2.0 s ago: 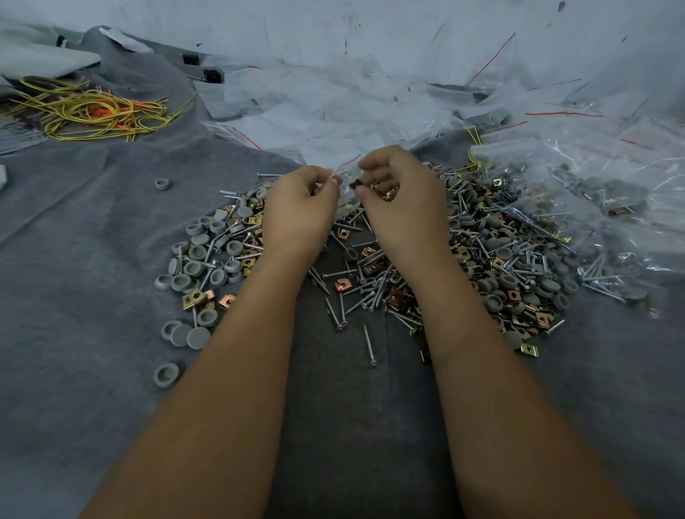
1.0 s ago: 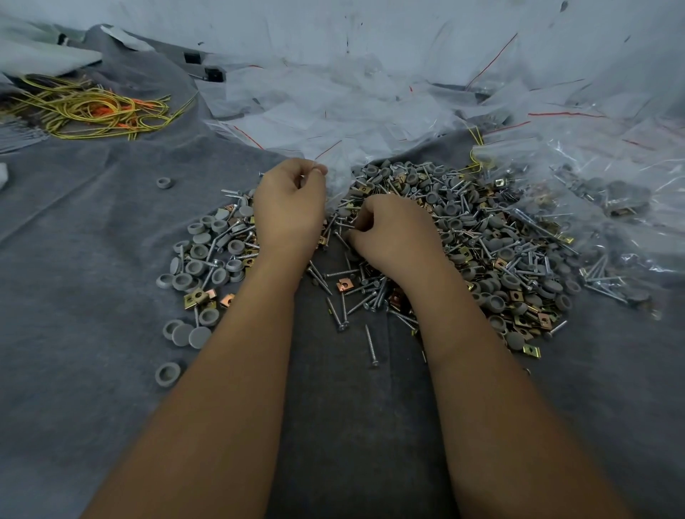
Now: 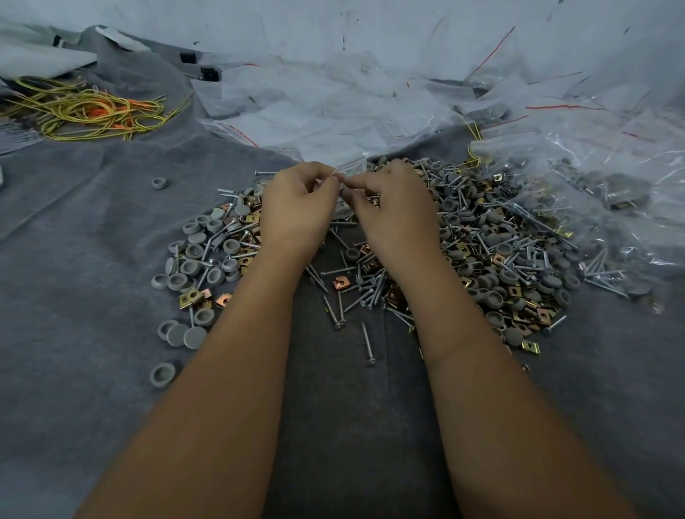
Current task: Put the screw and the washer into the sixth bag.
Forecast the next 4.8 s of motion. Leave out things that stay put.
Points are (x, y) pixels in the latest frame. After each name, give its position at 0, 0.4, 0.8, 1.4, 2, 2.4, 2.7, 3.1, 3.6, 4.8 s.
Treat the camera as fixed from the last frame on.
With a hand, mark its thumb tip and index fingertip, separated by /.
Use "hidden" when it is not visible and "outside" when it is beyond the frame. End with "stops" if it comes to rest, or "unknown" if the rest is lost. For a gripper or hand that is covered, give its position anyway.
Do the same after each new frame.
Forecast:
clear zip bag with hardware: (340, 190) (332, 183) (328, 179) (329, 180) (326, 178) (329, 180) (332, 182) (332, 182) (336, 185) (348, 197)
copper square clip washer: (341, 281) (341, 281) (341, 281) (341, 281) (341, 281) (341, 281) (341, 281) (346, 243) stops
left hand: (332, 178)/(347, 179) (317, 171)/(330, 171) (314, 169)/(326, 170) (317, 166)/(327, 171) (310, 168)/(323, 168) (315, 166)/(325, 172) (317, 172)/(331, 175) (318, 174)/(331, 177) (321, 173)/(334, 176) (335, 186)/(344, 193)
right hand: (342, 185)/(342, 171) (383, 199)/(364, 194) (382, 240)/(373, 247) (361, 248)/(358, 247) (351, 237)/(335, 234) (370, 329)/(360, 315) (353, 285)/(342, 281) (372, 277)/(348, 248) (374, 264)/(354, 269) (362, 202)/(354, 175)

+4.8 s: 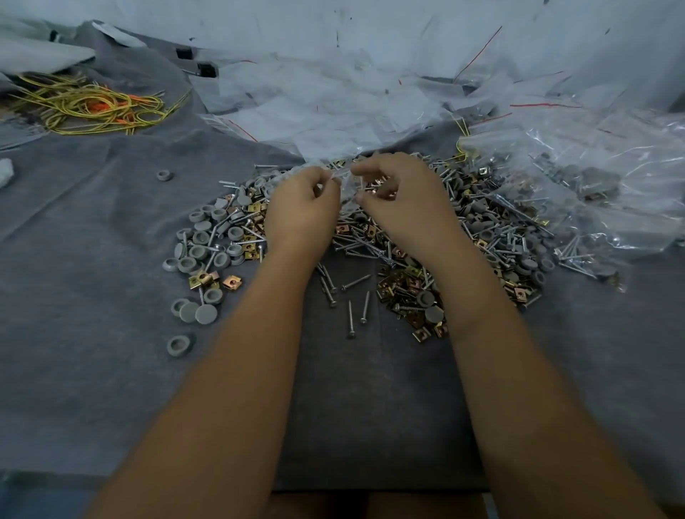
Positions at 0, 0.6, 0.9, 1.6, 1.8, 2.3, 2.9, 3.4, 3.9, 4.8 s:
clear zip bag with hardware: (344, 188) (343, 190) (343, 190) (354, 203) (357, 205) (349, 188) (340, 196) (341, 186) (353, 191) (354, 195)
left hand: (331, 178)/(340, 185) (332, 176)/(340, 187) (331, 178)/(337, 190) (348, 182)/(359, 184) (352, 186)/(360, 193) (335, 172)/(350, 173) (242, 145)/(286, 139) (277, 175)/(281, 173) (341, 181)/(349, 181) (340, 182)/(353, 183)
right hand: (356, 193)/(349, 168) (362, 260)/(351, 248) (356, 232)/(347, 229) (370, 185)/(359, 182) (365, 187)/(354, 182) (381, 182)/(377, 171) (391, 202)/(360, 199) (384, 207)/(356, 203) (347, 202)/(338, 176) (423, 210)/(467, 194)

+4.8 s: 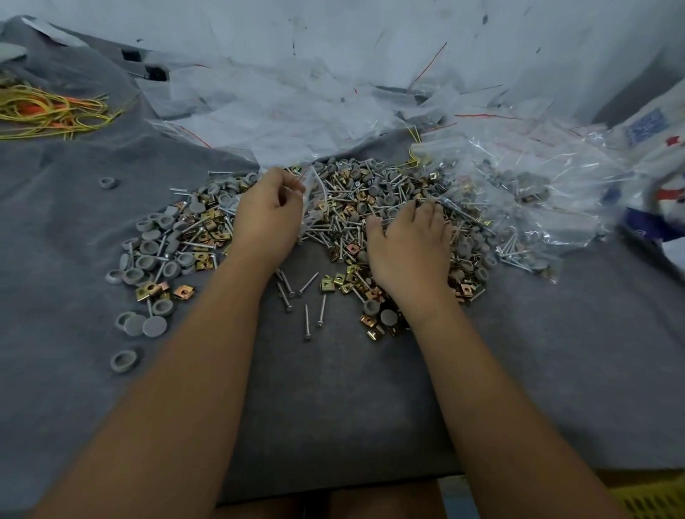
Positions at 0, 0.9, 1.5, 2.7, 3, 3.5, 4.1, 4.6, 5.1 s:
silver screw: hidden hidden hidden hidden hidden hidden hidden (354, 191) (325, 202)
left hand: (294, 188)/(306, 189) (296, 187)/(305, 191) (310, 182)/(320, 184) (298, 195)/(319, 184) (306, 197)/(316, 187) (292, 175)/(304, 175) (298, 185)/(310, 189) (303, 184)/(314, 189) (313, 186)/(325, 190)
right hand: (376, 213)/(417, 198) (351, 249)/(350, 224) (346, 192)/(347, 184) (339, 221)/(324, 203) (332, 189)/(330, 180) (331, 181)/(327, 168) (373, 229)/(356, 212) (365, 191)/(358, 183) (325, 206)/(320, 197)

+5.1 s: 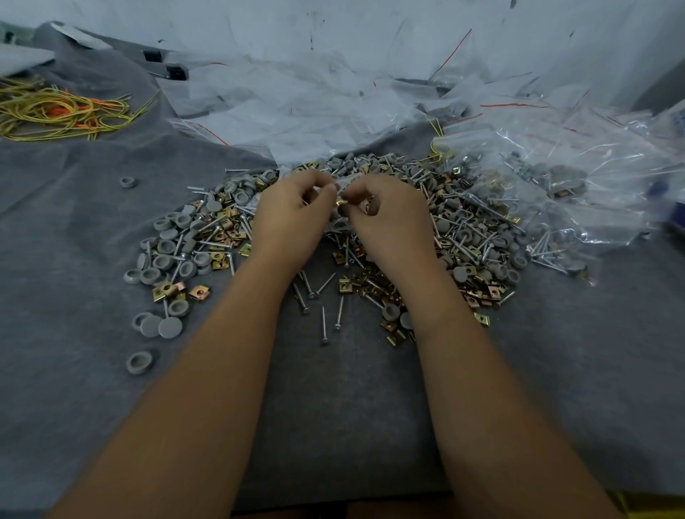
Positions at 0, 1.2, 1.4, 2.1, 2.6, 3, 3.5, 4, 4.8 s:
clear zip bag with hardware: (338, 203) (333, 201) (334, 198) (330, 188) (335, 192) (338, 198) (330, 188) (335, 194) (335, 198)
grey round plastic washer: hidden hidden hidden hidden (381, 200) (343, 186) hidden hidden hidden
left hand: (330, 182)/(343, 187) (322, 181)/(335, 194) (323, 179)/(335, 191) (313, 169)/(327, 180) (318, 174)/(331, 185) (328, 176)/(344, 190) (313, 172)/(317, 192) (319, 176)/(321, 199) (327, 174)/(337, 183)
right hand: (343, 203)/(338, 194) (336, 205)/(337, 198) (332, 206)/(331, 208) (389, 221)/(388, 208) (377, 201)/(371, 190) (343, 192)/(346, 187) (380, 168)/(369, 156) (385, 214)/(375, 197) (339, 196)/(339, 186)

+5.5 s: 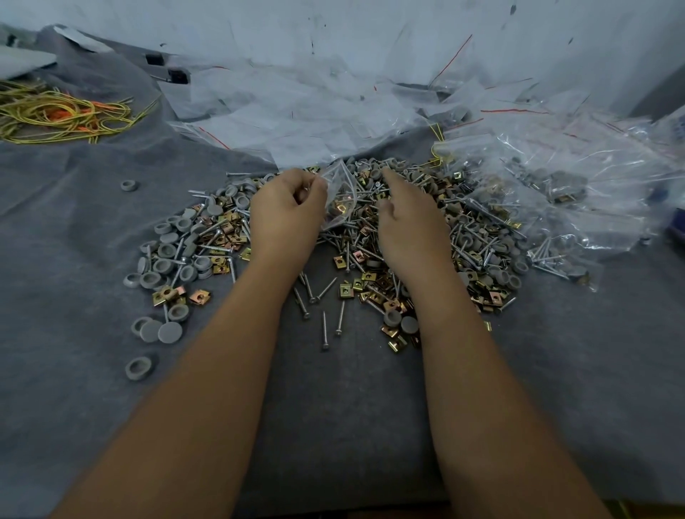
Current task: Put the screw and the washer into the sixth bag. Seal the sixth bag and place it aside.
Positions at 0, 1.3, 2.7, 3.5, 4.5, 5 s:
clear zip bag with hardware: (336, 196) (342, 201) (325, 179) (328, 189) (331, 195) (333, 200)
left hand: (320, 178)/(326, 197) (325, 173)/(337, 179) (286, 150)/(293, 157) (288, 153)/(288, 158) (305, 156)/(308, 164) (320, 163)/(322, 172)
right hand: (384, 197)/(386, 164) (366, 201)/(343, 176) (362, 134)/(354, 139) (365, 157)/(363, 157) (352, 165)/(356, 159) (347, 169)/(349, 162)

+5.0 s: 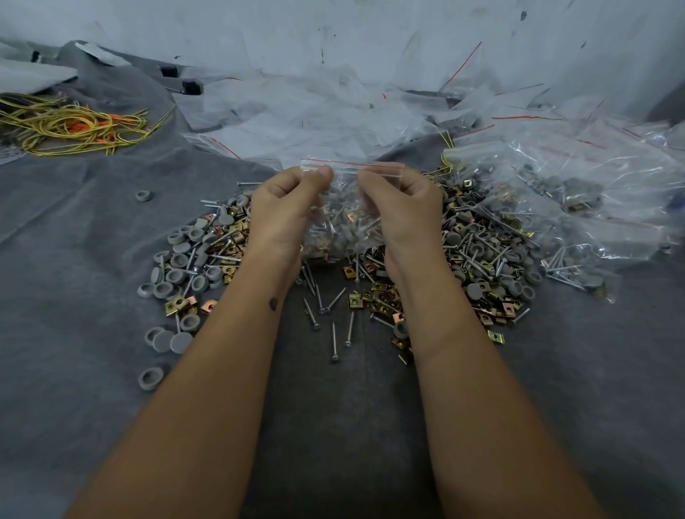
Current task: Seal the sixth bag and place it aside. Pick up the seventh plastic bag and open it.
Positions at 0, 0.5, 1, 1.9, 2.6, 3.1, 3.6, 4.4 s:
clear zip bag with hardware: (342, 211) (344, 216) (346, 215) (349, 222) (336, 159) (469, 135) (521, 146) (511, 161)
left hand: (330, 174)/(332, 183) (346, 178)/(343, 188) (330, 174)/(332, 180) (346, 181)/(354, 186) (325, 153)/(332, 151) (435, 165)/(421, 150) (465, 184)/(483, 174) (286, 170)/(268, 145)
right hand: (356, 180)/(359, 173) (346, 182)/(351, 172) (358, 182)/(360, 175) (350, 183)/(357, 177) (357, 174)/(351, 168) (477, 137)/(471, 139) (498, 159)/(517, 136) (338, 144)/(330, 145)

